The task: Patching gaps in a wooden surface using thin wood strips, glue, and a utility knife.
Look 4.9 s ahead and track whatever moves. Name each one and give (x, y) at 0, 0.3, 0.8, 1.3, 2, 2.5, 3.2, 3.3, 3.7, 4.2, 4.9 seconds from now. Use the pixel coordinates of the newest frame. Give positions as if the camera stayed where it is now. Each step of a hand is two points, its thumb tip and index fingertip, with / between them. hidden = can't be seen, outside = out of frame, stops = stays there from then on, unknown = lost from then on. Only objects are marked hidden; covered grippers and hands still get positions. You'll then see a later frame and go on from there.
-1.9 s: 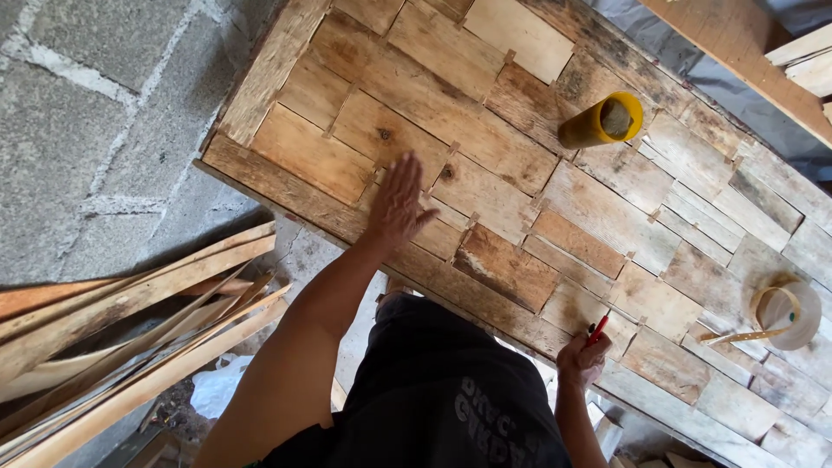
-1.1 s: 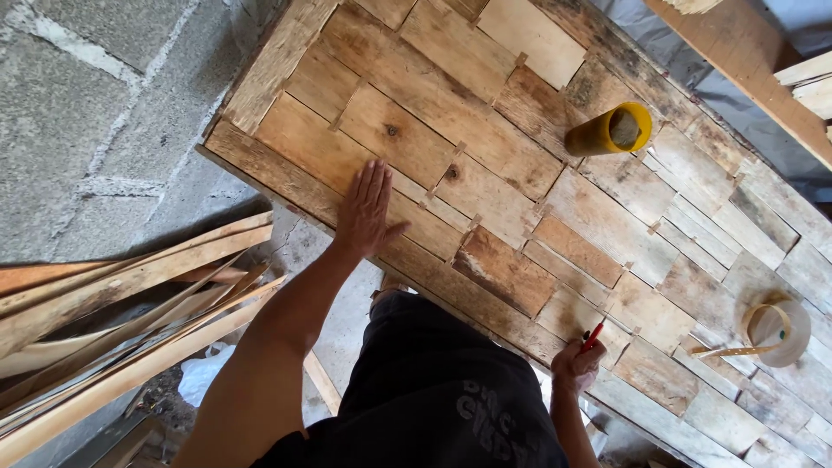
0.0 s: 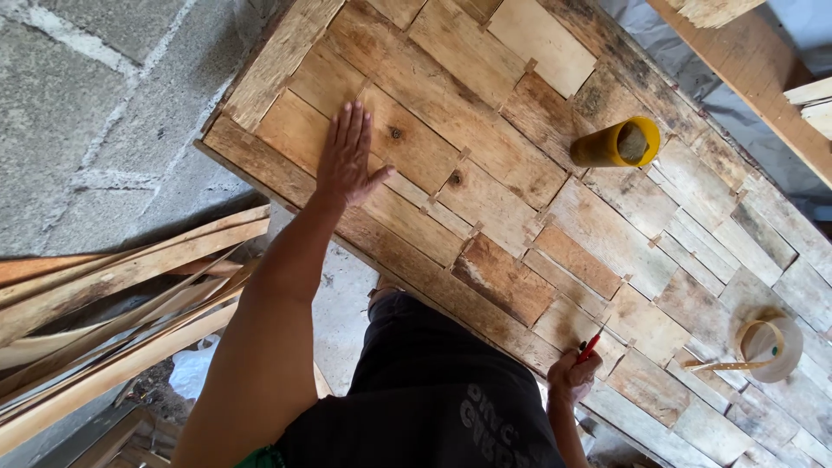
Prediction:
left hand: (395, 169)/(366, 110) (406, 129)/(375, 70) (389, 155)/(349, 106) (356, 141)/(303, 104) (323, 125)/(259, 109) (464, 265)/(461, 205) (497, 257)/(488, 209) (496, 258)/(487, 209) (479, 282)/(462, 230) (471, 304)/(458, 253) (485, 279)/(468, 232)
right hand: (575, 351)/(586, 352) (574, 350)/(586, 351) (574, 348)/(585, 349) (575, 346)/(584, 347) (575, 341)/(585, 343) (577, 342)/(585, 342) (574, 344)/(582, 344) (575, 344)/(581, 342) (578, 342)/(578, 336) (577, 340)/(576, 338) (570, 355)/(574, 346)

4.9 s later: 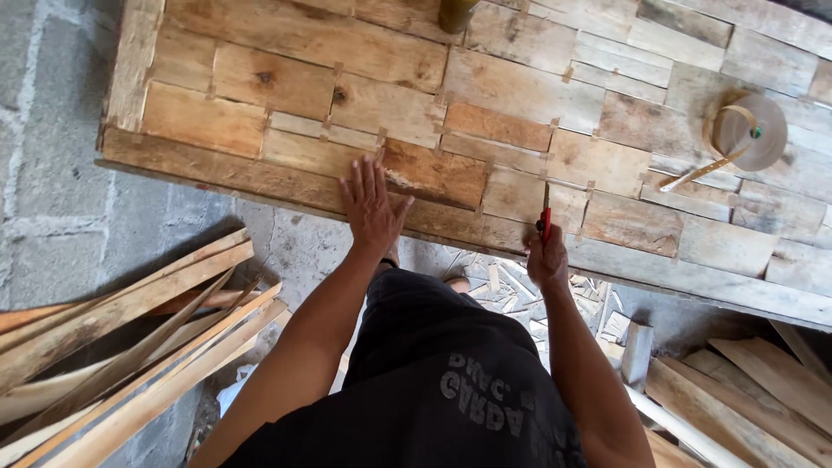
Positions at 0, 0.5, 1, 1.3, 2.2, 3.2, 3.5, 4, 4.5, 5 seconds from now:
red utility knife: (545, 221) (552, 231) (551, 232) (553, 228) (552, 230) (598, 264) (621, 321) (617, 322) (603, 314) (597, 310)
left hand: (414, 197)/(378, 160) (463, 177)/(440, 131) (463, 166)/(440, 120) (464, 167)/(446, 124) (504, 206)/(487, 156) (528, 249)/(521, 199) (566, 216)/(556, 167) (568, 210)/(546, 161) (581, 275)/(588, 217) (596, 269)/(590, 220)
right hand: (537, 237)/(540, 228) (541, 243)/(542, 240) (539, 243)/(540, 239) (540, 239)/(541, 236) (540, 239)/(541, 235) (582, 274)/(581, 265) (604, 329)/(603, 322) (603, 331)/(602, 323) (589, 319)/(589, 311) (586, 315)/(583, 309)

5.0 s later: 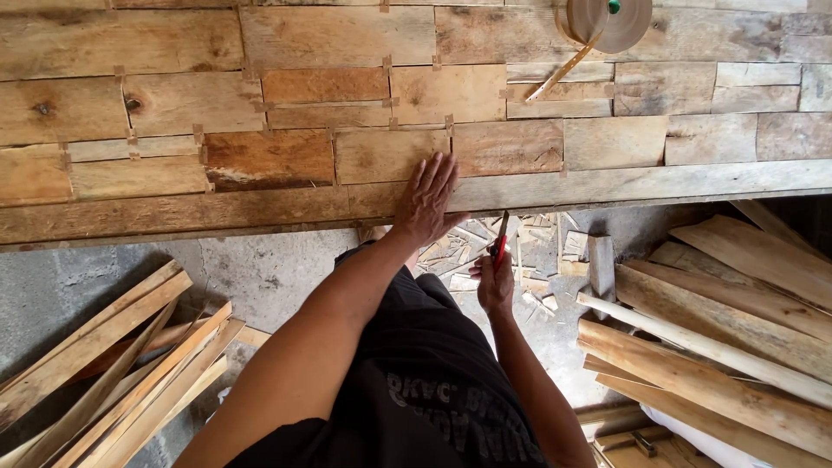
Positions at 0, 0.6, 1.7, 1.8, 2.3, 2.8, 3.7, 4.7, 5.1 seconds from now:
red utility knife: (501, 247) (513, 241) (530, 185) (531, 185) (532, 184) (533, 185) (531, 187) (593, 81) (587, 62)
left hand: (471, 210)/(454, 159) (440, 235)/(451, 182) (427, 102)/(391, 51) (424, 106)/(392, 53) (412, 120)/(395, 62) (411, 97)/(385, 46) (406, 91)/(390, 38) (415, 142)/(389, 84) (451, 143)/(412, 88)
right hand: (488, 256)/(488, 249) (502, 249)/(506, 241) (519, 196)/(528, 189) (519, 196)/(528, 189) (518, 197)/(526, 192) (519, 199)/(529, 193) (517, 201)/(527, 197) (566, 87)/(579, 94) (562, 67)/(577, 70)

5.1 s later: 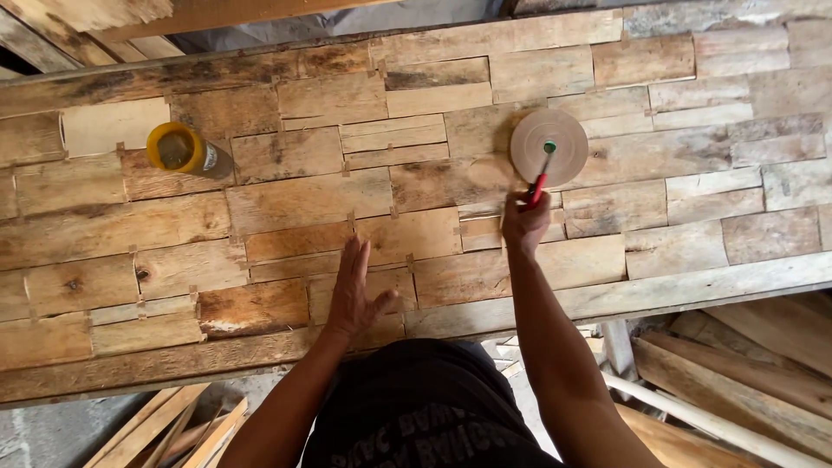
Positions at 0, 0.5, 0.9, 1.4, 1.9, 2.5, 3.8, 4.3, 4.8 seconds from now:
red utility knife: (538, 186) (524, 254) (546, 264) (556, 253) (570, 230) (578, 228) (622, 218) (597, 196) (598, 202)
roll of brown paper tape: (549, 148) (565, 138) (565, 138) (553, 144) (565, 142) (554, 150) (544, 158) stops
cut strip of brown paper tape: hidden hidden hidden hidden hidden hidden (483, 235) (469, 191) (474, 233)
left hand: (396, 292)/(365, 239) (500, 188)/(483, 171) (500, 234)/(509, 229) (523, 214)/(516, 208) (549, 212)/(545, 181) (540, 226)/(527, 220) (510, 226)/(508, 197) (459, 247)/(431, 211) (505, 297)/(484, 249)
right hand: (515, 192)/(530, 192) (497, 267)/(505, 251) (545, 274)/(532, 266) (549, 264)/(564, 258) (565, 238)/(580, 230) (571, 240)/(587, 225) (612, 226)/(628, 219) (587, 208)/(603, 202) (490, 241)/(487, 208)

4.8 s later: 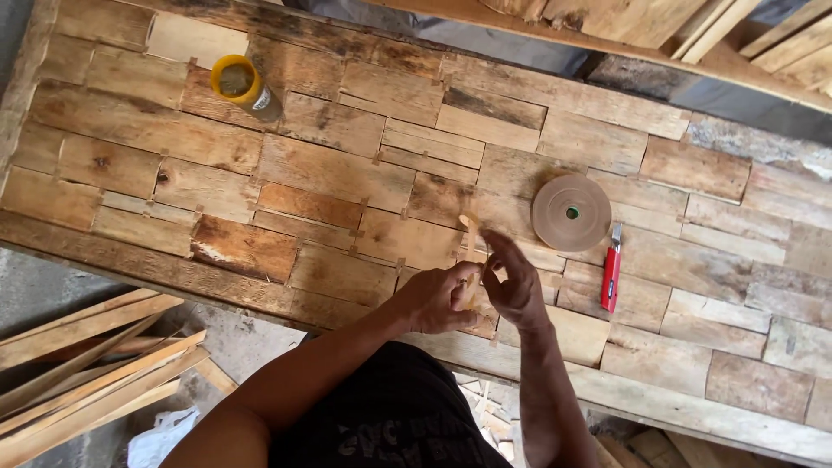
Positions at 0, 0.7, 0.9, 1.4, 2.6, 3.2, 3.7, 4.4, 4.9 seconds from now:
cut strip of brown paper tape: (469, 254) (412, 285) (375, 269) (275, 226) (226, 79) (256, 100) (257, 111) (266, 135) (237, 188)
left hand: (477, 323)/(475, 271) (399, 250)/(405, 220) (374, 239)/(395, 207) (222, 185)/(230, 135) (46, 42)/(52, 21) (262, 96)/(241, 103) (255, 96)/(233, 106) (210, 109)/(216, 124) (222, 168)/(228, 160)
right hand: (483, 266)/(489, 233) (686, 332)/(739, 311) (567, 268)/(556, 250) (322, 244)/(319, 249) (253, 106)/(262, 111) (259, 106)/(270, 110) (256, 114)/(268, 110) (212, 130)/(219, 119) (250, 237)/(259, 221)

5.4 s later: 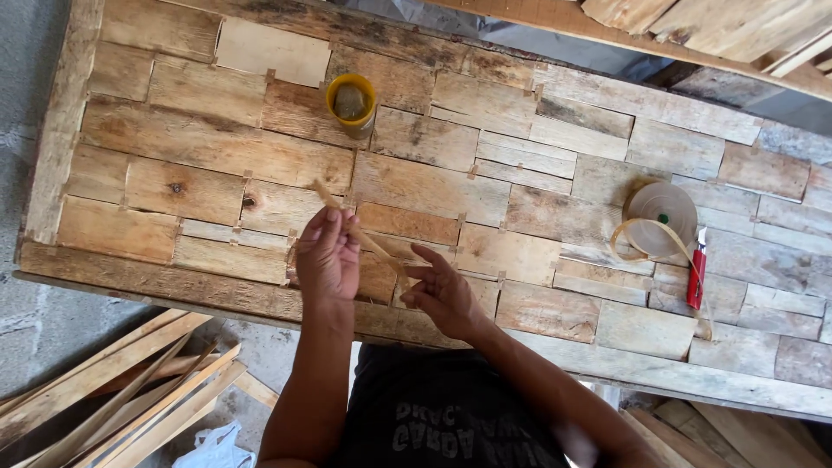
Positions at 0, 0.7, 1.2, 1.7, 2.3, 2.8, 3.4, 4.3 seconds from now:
cut strip of brown paper tape: (368, 242) (454, 227) (467, 220) (465, 205) (466, 208) (468, 205) (464, 202) (460, 202)
left hand: (333, 213)/(333, 208) (461, 191)/(460, 195) (476, 159)/(475, 164) (471, 137)/(471, 149) (465, 145)/(465, 152) (467, 144)/(466, 152) (463, 147)/(463, 153) (453, 148)/(456, 154)
right hand: (410, 296)/(414, 249) (494, 183)/(489, 177) (484, 140)/(485, 139) (474, 130)/(474, 133) (475, 134)/(474, 135) (469, 136)/(482, 125) (468, 132)/(481, 128) (462, 138)/(477, 126)

